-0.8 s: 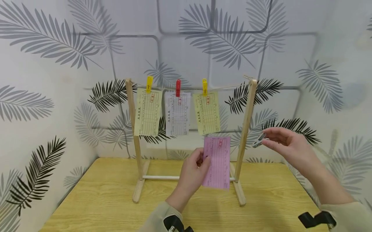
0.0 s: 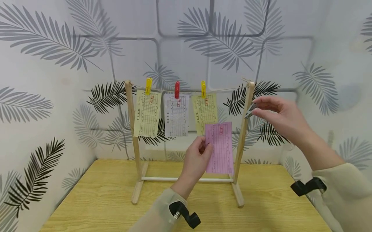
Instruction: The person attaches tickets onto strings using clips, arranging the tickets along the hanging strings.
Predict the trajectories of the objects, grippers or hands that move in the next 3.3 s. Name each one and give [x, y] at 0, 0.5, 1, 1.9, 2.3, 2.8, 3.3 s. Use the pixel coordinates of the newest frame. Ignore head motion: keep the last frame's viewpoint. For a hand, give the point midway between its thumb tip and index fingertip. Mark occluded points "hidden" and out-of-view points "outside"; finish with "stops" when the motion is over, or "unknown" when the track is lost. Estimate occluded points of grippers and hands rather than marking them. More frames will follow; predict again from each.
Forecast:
pink paper ticket: [219, 148] [221, 141] [223, 137] [230, 123] [230, 121] [231, 119] [232, 118]
grey clothespin clip: [251, 110] [248, 96] [243, 83] [239, 81] [236, 83] [235, 86] [234, 88]
left hand: [211, 142] [213, 134] [214, 130] [221, 117] [221, 115] [222, 113] [222, 112]
right hand: [249, 109] [245, 94] [239, 84] [236, 77] [233, 80] [231, 83] [230, 85]

